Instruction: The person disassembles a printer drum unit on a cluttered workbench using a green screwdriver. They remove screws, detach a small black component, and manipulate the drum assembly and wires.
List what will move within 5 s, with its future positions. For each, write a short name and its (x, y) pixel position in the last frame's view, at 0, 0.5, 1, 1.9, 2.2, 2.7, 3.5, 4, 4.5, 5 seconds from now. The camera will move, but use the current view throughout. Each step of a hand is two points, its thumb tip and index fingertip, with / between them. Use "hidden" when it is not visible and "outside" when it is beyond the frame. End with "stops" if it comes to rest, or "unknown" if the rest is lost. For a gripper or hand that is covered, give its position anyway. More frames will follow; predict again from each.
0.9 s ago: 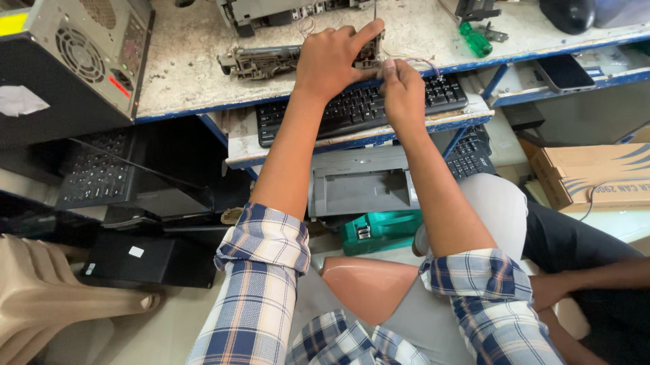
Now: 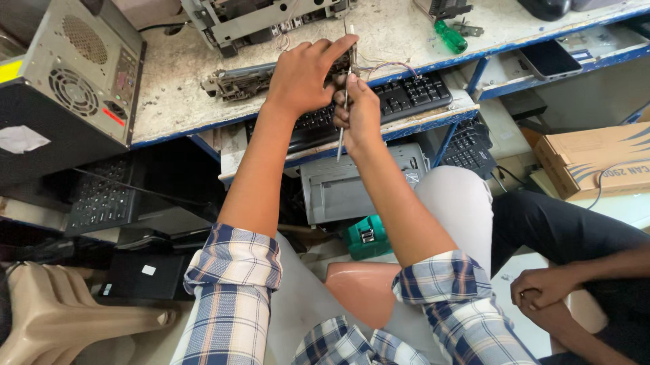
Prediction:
thin metal screwdriver shaft: (344, 114) (374, 93) (407, 69) (403, 68) (403, 71) (402, 62) (408, 52) (409, 76) (412, 76) (405, 62)
left hand: (329, 81)/(354, 34) (352, 87)/(346, 38) (356, 85)/(344, 33) (355, 78)/(343, 30) (352, 80)/(342, 33) (353, 79)/(345, 31) (357, 82)/(344, 32) (356, 79)/(345, 32) stops
right hand: (353, 75)/(341, 82) (372, 57)/(366, 65) (365, 63)/(370, 62) (354, 60)/(364, 64) (353, 62)/(364, 66) (347, 70)/(361, 66) (375, 54)/(375, 47) (359, 64)/(363, 65) (360, 66)/(367, 66) (349, 66)/(367, 64)

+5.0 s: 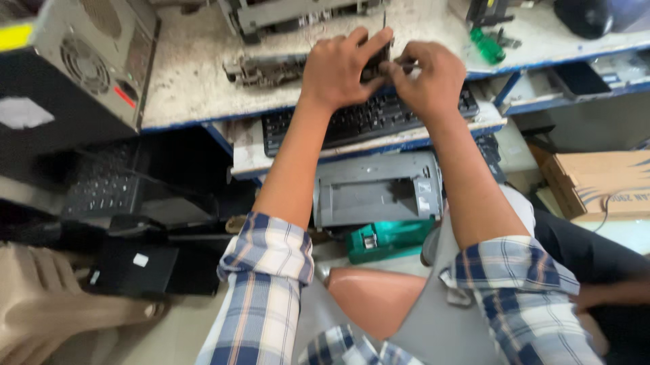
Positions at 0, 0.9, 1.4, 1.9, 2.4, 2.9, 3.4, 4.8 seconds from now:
thin metal screwdriver shaft: (444, 68) (433, 43) (433, 41) (422, 50) (430, 53) (434, 43) (430, 41) (435, 26)
right hand: (385, 66)/(404, 66) (376, 64)/(395, 61) (378, 67)/(397, 67) (388, 70)/(405, 68) (385, 79)/(404, 69) (381, 85)/(404, 72) (380, 93)/(399, 68) (420, 52)/(404, 47)

